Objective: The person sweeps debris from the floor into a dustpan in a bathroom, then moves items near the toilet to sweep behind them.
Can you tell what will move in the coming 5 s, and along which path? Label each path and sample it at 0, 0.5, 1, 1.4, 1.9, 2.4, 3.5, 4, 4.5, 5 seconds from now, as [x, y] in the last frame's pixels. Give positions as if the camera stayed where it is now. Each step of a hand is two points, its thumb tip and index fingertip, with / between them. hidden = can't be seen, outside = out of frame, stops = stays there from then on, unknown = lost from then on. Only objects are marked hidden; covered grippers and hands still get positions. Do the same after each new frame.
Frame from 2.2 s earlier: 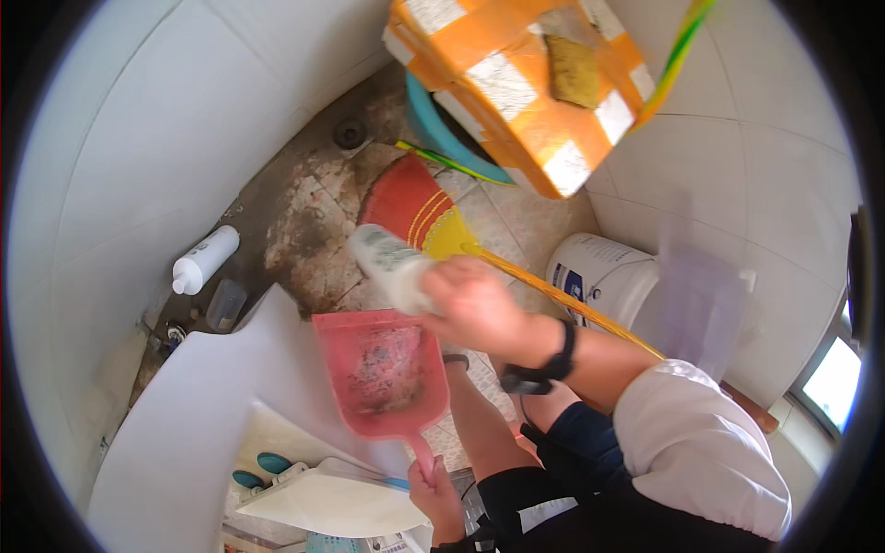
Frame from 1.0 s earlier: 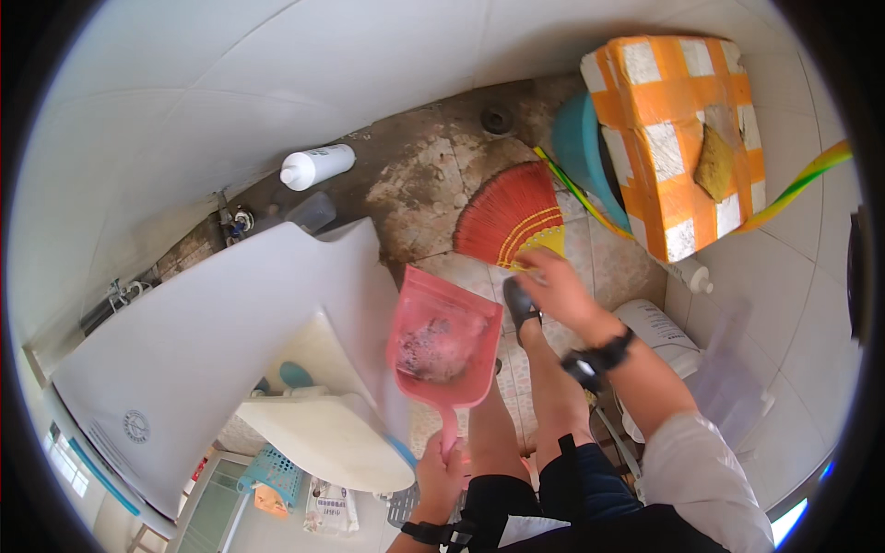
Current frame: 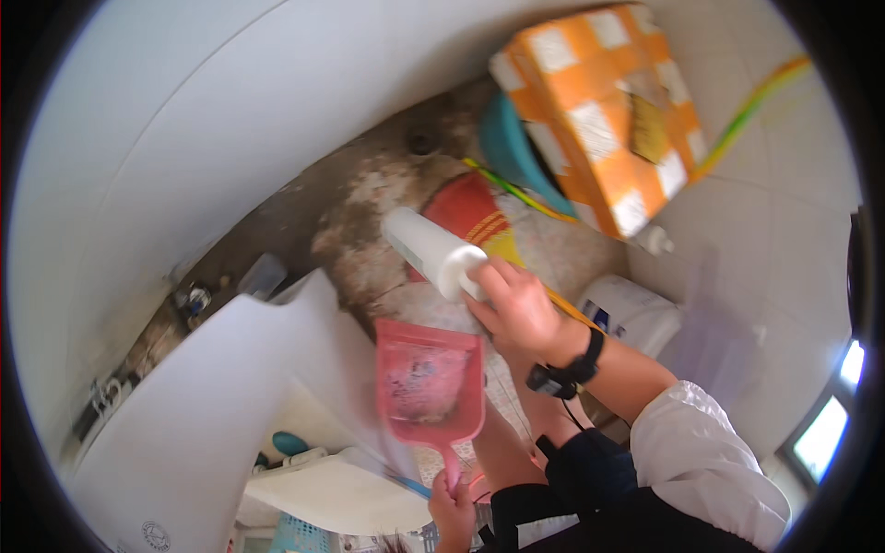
pink dustpan: [430, 384] [432, 383] [433, 385] [425, 377] [420, 371] [412, 376] [418, 381] [414, 383] [418, 385] [418, 392]
red and yellow broom: [501, 249] [501, 249] [501, 249] [501, 249] [492, 260] [480, 257] [238, 290] [286, 254] [307, 237] [222, 274]
white plastic bottle: [433, 252] [611, 263] [612, 248] stops
small clear plastic box: [261, 278] [261, 278] [261, 278] [261, 278] [261, 278] [261, 278] [261, 278] [278, 274] [313, 267] [329, 260]
right hand: [472, 294]/[478, 275] [631, 279]/[641, 271] [636, 264]/[647, 251] [602, 337]/[615, 321] [611, 363]/[616, 345] [618, 381]/[629, 375] [394, 312]/[381, 294] [466, 286]/[417, 256] [532, 332]/[497, 289] [365, 302]/[323, 283]

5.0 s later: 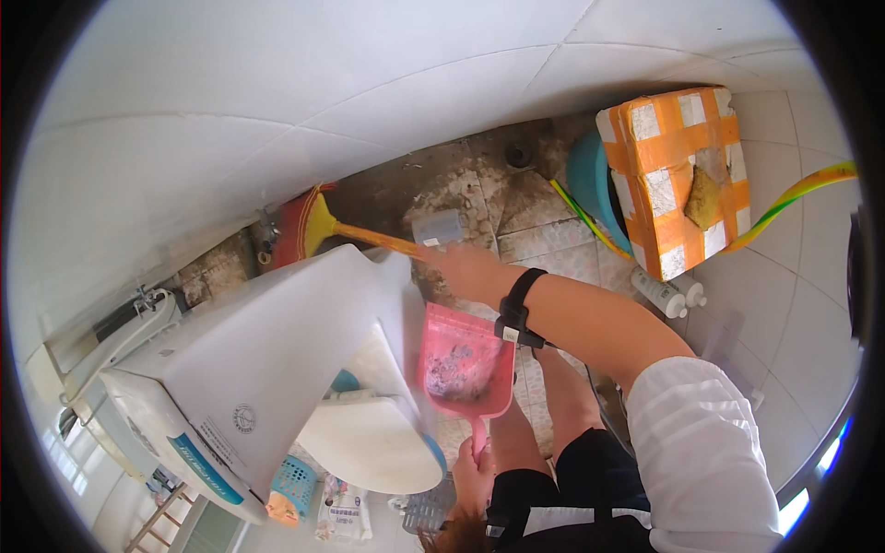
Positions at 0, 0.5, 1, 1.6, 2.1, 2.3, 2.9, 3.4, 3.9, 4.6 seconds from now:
pink dustpan: [466, 365] [465, 364] [466, 371] [465, 370] [471, 375] [470, 372] [479, 367] [492, 360] [486, 331] [470, 242]
red and yellow broom: [318, 221] [455, 206] [461, 232] [522, 216] [493, 300] [495, 309] [470, 252] [509, 256] [522, 215] [487, 228]
left hand: [486, 450]/[478, 437] [487, 451]/[479, 438] [484, 453]/[478, 440] [479, 452]/[474, 440] [478, 455]/[474, 442] [477, 451]/[472, 438] [489, 432]/[485, 424] [497, 428]/[494, 420] [487, 404]/[488, 398] [477, 267]/[477, 273]
right hand: [449, 277]/[418, 253] [577, 300]/[561, 264] [592, 355]/[583, 320] [620, 337]/[616, 307] [586, 414]/[584, 387] [589, 431]/[590, 402] [582, 359]/[577, 331] [610, 365]/[607, 337] [621, 368]/[623, 336] [618, 344]/[611, 312]

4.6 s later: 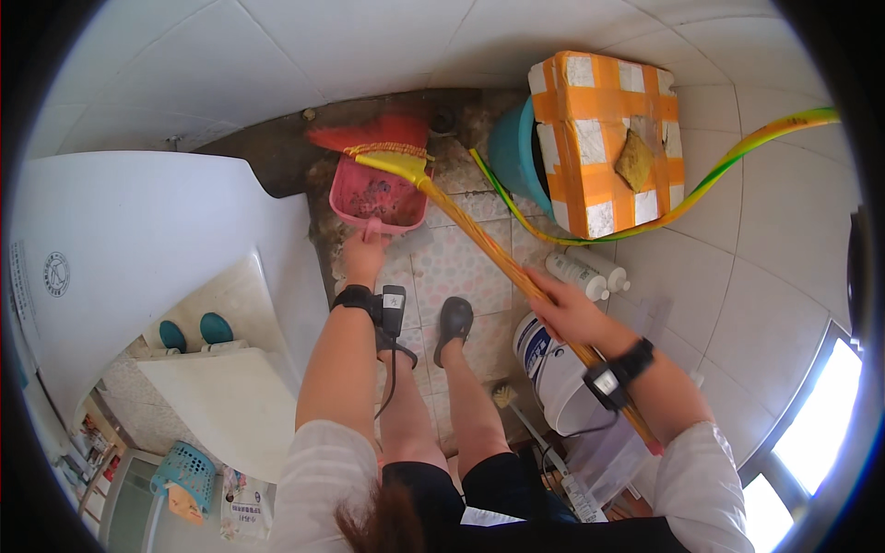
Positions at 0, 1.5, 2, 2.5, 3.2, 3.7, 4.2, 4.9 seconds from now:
pink dustpan: [379, 194] [374, 226] [356, 180] [358, 176] [351, 179] [348, 183] [343, 185] [360, 176]
red and yellow broom: [398, 166] [476, 157] [505, 171] [523, 185] [520, 197] [520, 203] [519, 209] [465, 231]
small clear plastic box: [427, 248] [427, 248] [427, 248] [427, 248] [427, 248] [427, 248] [427, 248] [487, 256]
left hand: [383, 219]/[382, 229] [363, 269]/[364, 280] [362, 266]/[358, 260] [369, 264]/[360, 254] [366, 274]/[351, 262] [361, 280]/[344, 269] [357, 282]/[342, 272] [347, 300]/[353, 291]
right hand: [541, 307]/[531, 273] [576, 392]/[577, 350] [579, 393]/[579, 352] [582, 392]/[581, 354] [578, 396]/[576, 358] [577, 401]/[574, 363] [574, 404]/[572, 366] [535, 422]/[519, 389]

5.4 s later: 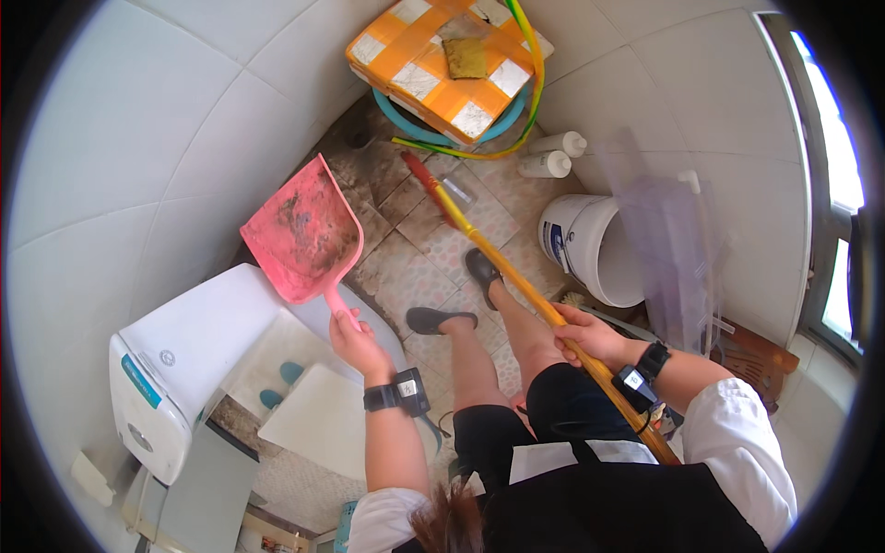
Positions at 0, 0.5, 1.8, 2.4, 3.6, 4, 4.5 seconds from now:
pink dustpan: [304, 235] [336, 251] [349, 450] [436, 535] [486, 534] [483, 522] [477, 521]
red and yellow broom: [447, 203] [415, 181] [432, 210] [476, 327] [448, 537] [447, 515] [435, 515]
left hand: [338, 314]/[347, 307] [366, 326]/[375, 325] [441, 480]/[441, 467] [474, 525]/[473, 518] [509, 522]/[508, 522] [497, 509]/[498, 510] [495, 507]/[496, 509]
right hand: [556, 331]/[543, 310] [547, 325]/[542, 291] [612, 193]/[623, 197] [594, 315]/[608, 299] [454, 520]/[443, 512] [445, 490]/[434, 490] [429, 492]/[419, 493]

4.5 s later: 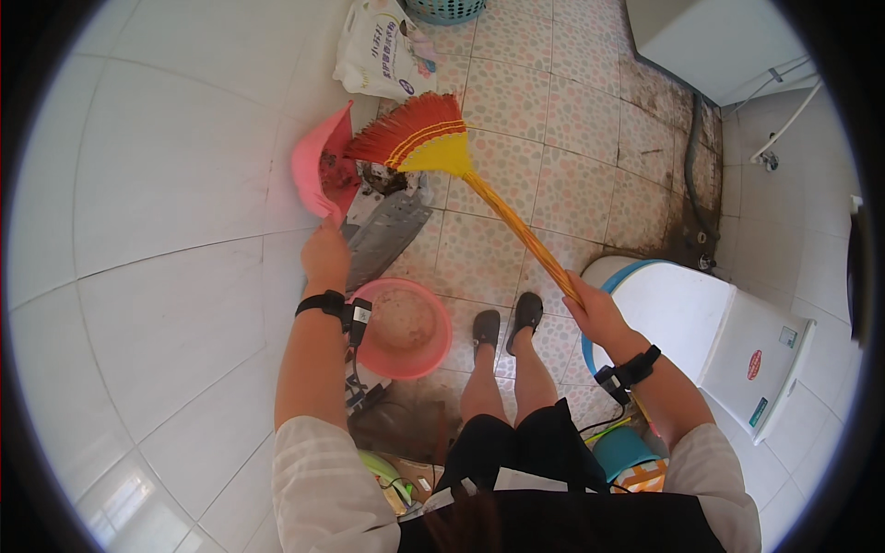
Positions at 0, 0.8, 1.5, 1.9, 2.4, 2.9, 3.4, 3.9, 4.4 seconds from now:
pink dustpan: [326, 166] [319, 160] [320, 174] [325, 177] [350, 163] [457, 189] [422, 252] [427, 257] [427, 273]
red and yellow broom: [444, 153] [444, 153] [443, 159] [464, 169] [554, 172] [670, 197] [658, 171] [640, 154] [661, 182]
left hand: [339, 233]/[329, 226] [327, 235]/[320, 216] [328, 252]/[320, 239] [329, 258]/[323, 243] [331, 271]/[321, 254] [416, 303]/[414, 285] [391, 352]/[386, 335] [394, 357]/[388, 339] [394, 371]/[389, 353]
right hand: [567, 302]/[567, 271] [576, 278]/[575, 248] [577, 278]/[576, 248] [581, 287]/[580, 259] [603, 351]/[610, 323] [638, 354]/[650, 332] [618, 314]/[617, 308] [589, 336]/[586, 337] [616, 252]/[606, 249]

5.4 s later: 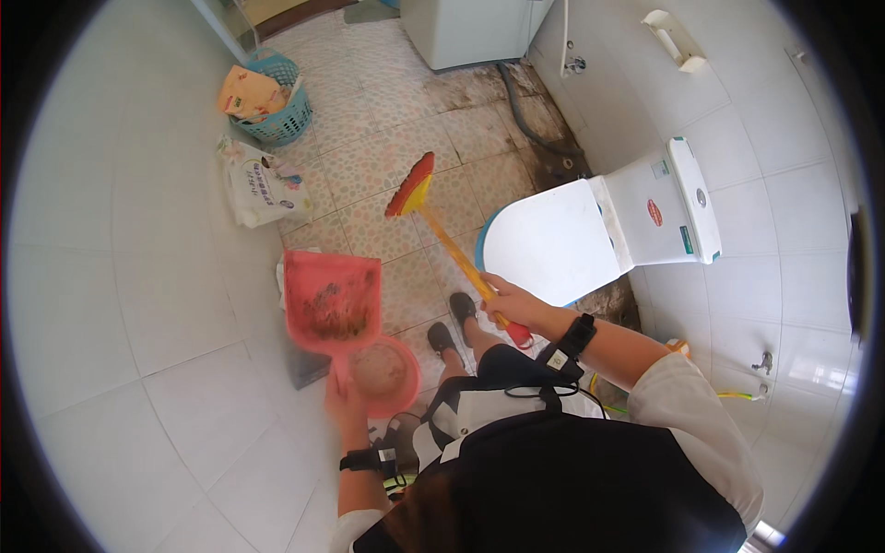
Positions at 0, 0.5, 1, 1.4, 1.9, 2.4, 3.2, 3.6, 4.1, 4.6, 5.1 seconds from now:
pink dustpan: [333, 301] [311, 334] [326, 298] [320, 270] [332, 145] [398, 69] [430, 37] [456, 42] [465, 73] [471, 111] [475, 124]
red and yellow broom: [416, 198] [455, 195] [516, 126] [474, 165] [564, 127] [498, 83] [580, 117] [551, 107] [543, 118] [513, 154] [507, 161]
left hand: [346, 380]/[341, 372] [345, 400]/[343, 395] [355, 372]/[349, 366] [340, 346]/[339, 348] [316, 214]/[320, 221] [354, 88]/[355, 99] [387, 26]/[381, 36] [415, 24]/[412, 30] [437, 53]/[432, 56] [450, 95]/[446, 96] [456, 105]/[454, 107]
right hand: [484, 308]/[478, 276] [545, 226]/[542, 222] [594, 206]/[584, 190] [570, 235]/[555, 220] [572, 209]/[569, 200] [507, 159]/[509, 159] [505, 130]/[522, 136] [479, 121]/[487, 138] [443, 98]/[448, 117] [401, 117]/[397, 133] [395, 124]/[407, 141]

